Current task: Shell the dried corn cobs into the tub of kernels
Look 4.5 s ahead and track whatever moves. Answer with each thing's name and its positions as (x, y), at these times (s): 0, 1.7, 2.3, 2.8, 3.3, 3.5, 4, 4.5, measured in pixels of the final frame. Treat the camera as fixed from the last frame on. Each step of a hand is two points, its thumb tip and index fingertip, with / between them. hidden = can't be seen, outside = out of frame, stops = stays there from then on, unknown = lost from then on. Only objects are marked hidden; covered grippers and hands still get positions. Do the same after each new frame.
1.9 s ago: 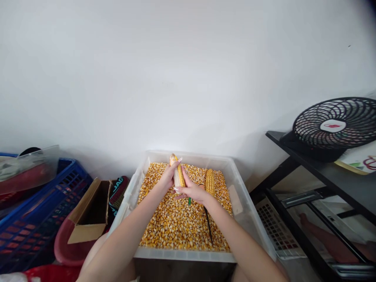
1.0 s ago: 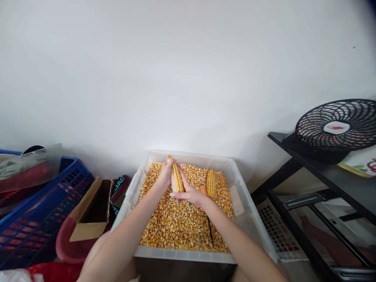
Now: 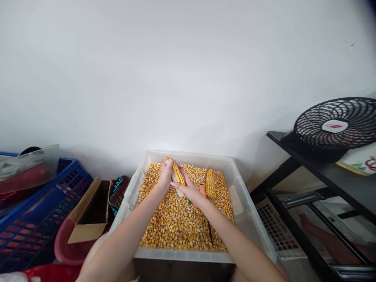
partly shelled yellow corn cob: (177, 175) (192, 180) (178, 170) (177, 175) (174, 174) (175, 176) (174, 176) (170, 173)
left hand: (176, 160)/(176, 163) (194, 170)/(199, 180) (179, 159)/(181, 162) (176, 161)/(174, 163) (172, 161)/(171, 163) (174, 161)/(172, 163) (171, 159)/(171, 163) (166, 158)/(166, 161)

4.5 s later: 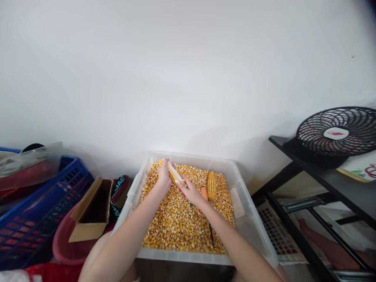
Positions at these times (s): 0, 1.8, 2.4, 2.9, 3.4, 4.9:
partly shelled yellow corn cob: (173, 174) (173, 174) (177, 178) (182, 183) (182, 182) (169, 172)
left hand: (170, 159)/(170, 162) (167, 156)/(169, 161) (172, 159)/(172, 163) (179, 163)/(178, 166) (178, 163)/(178, 165) (157, 155)/(159, 159)
right hand: (179, 181)/(176, 177) (176, 184)/(174, 184) (180, 181)/(176, 184) (182, 179)/(180, 170) (181, 180)/(179, 172) (182, 184)/(176, 181)

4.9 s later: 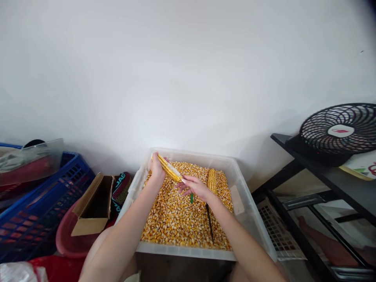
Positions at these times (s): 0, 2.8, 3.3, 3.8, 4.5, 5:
partly shelled yellow corn cob: (170, 169) (184, 179) (186, 183) (190, 186) stops
left hand: (158, 152)/(159, 156) (180, 155)/(183, 161) (184, 160)/(186, 165) (188, 163)/(189, 167) (192, 164)/(195, 169) (187, 163)/(190, 168)
right hand: (182, 181)/(177, 178) (182, 175)/(180, 172) (188, 172)/(182, 169) (193, 170)/(185, 170) (194, 168)/(186, 169) (190, 171)/(185, 168)

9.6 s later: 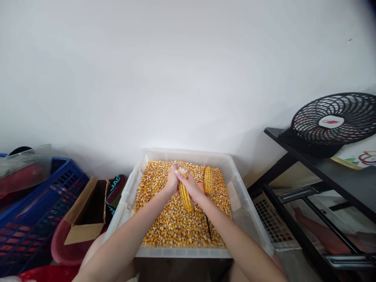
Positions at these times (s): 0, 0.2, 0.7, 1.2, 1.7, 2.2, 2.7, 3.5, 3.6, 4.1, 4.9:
partly shelled yellow corn cob: (184, 190) (184, 190) (183, 188) (182, 190) (182, 193) (180, 186) (179, 184) (176, 182) (176, 181) (175, 181) (170, 177)
left hand: (177, 162)/(182, 169) (177, 162)/(184, 170) (175, 162)/(181, 167) (175, 166)/(179, 171) (177, 169)/(179, 174) (172, 162)/(176, 167) (173, 160)/(173, 165) (169, 158)/(169, 164) (168, 158)/(169, 163) (165, 157)/(166, 162) (159, 156)/(160, 159)
right hand: (181, 171)/(176, 168) (181, 172)/(176, 170) (179, 172)/(174, 171) (181, 172)/(174, 176) (182, 174)/(175, 179) (178, 173)/(173, 179) (180, 171)/(171, 178) (179, 173)/(171, 180) (180, 172)/(171, 180) (179, 173)/(171, 180) (176, 177)/(171, 183)

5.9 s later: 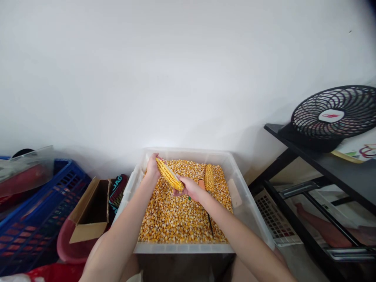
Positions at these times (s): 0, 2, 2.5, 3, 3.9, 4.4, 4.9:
left hand: (159, 154)/(159, 158) (160, 157)/(160, 160) (159, 156)/(158, 159) (157, 155)/(157, 158) (159, 154)/(156, 159) (163, 154)/(162, 160) (169, 157)/(169, 161)
right hand: (177, 175)/(171, 182) (174, 180)/(171, 185) (173, 181)/(171, 182) (172, 182)/(170, 185) (173, 183)/(168, 190) (169, 184)/(169, 184) (178, 174)/(172, 180)

